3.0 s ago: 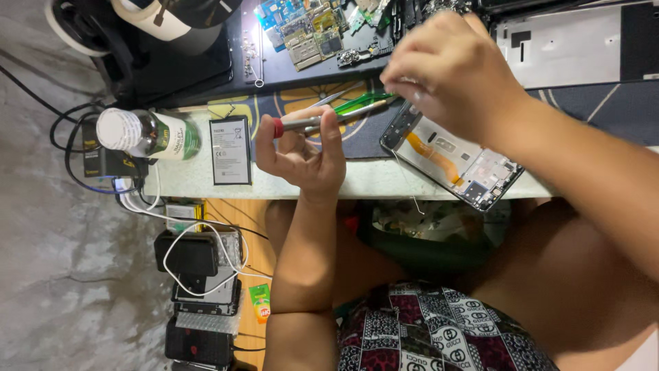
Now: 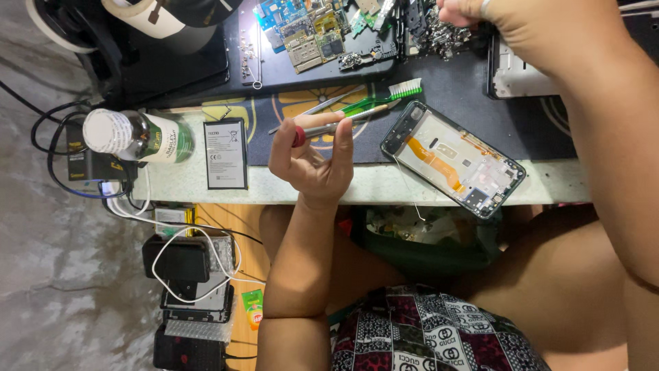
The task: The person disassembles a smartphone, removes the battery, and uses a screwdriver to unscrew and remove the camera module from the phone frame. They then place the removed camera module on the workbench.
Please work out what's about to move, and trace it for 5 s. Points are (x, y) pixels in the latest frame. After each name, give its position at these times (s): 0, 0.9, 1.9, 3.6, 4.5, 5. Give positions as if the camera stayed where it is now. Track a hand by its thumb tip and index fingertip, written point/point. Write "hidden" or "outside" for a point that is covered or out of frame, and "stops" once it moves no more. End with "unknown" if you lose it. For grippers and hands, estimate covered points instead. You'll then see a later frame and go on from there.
left hand: (348, 122)/(286, 122) (356, 133)/(288, 113) (350, 127)/(287, 97) (354, 125)/(291, 115) stops

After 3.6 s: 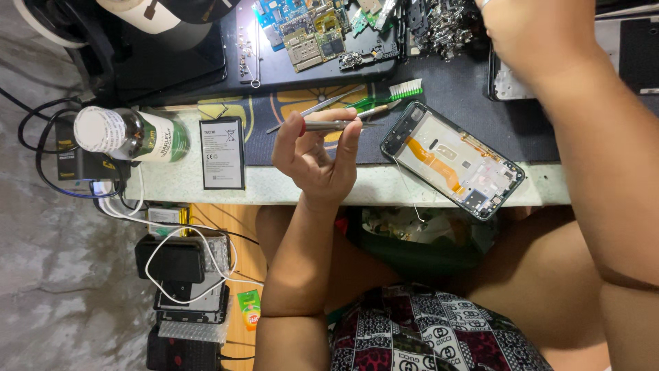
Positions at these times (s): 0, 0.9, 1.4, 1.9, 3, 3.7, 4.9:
right hand: outside/(497, 18) (456, 29)/(492, 31) unknown

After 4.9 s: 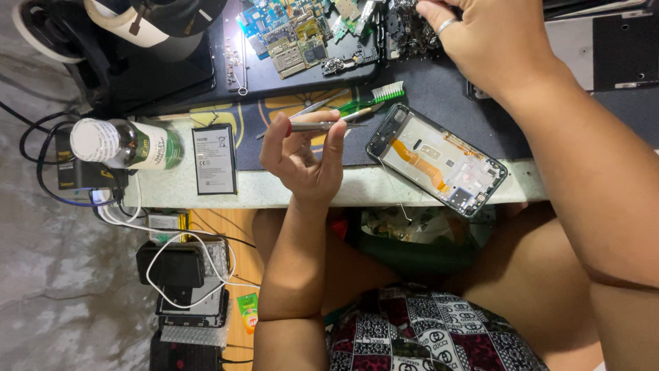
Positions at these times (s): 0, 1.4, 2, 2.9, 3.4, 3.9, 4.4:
silver screwdriver with red cap: (314, 127) (337, 125) (304, 126) (297, 128) (296, 129) (295, 127) (302, 131)
phone frame with orange flex cable: (437, 161) (420, 148) (425, 142) (435, 131) (473, 105) (447, 162) (438, 152)
left hand: (341, 127)/(280, 115) (356, 131)/(312, 110) (330, 126)/(267, 116) (325, 124)/(259, 117) (323, 127)/(257, 120) (324, 126)/(256, 119) (331, 130)/(268, 117)
right hand: (428, 9)/(435, 5) (404, 182)/(397, 134) (415, 165)/(404, 125) (443, 110)/(431, 94) (488, 90)/(475, 63) (450, 204)/(414, 176) (435, 181)/(405, 166)

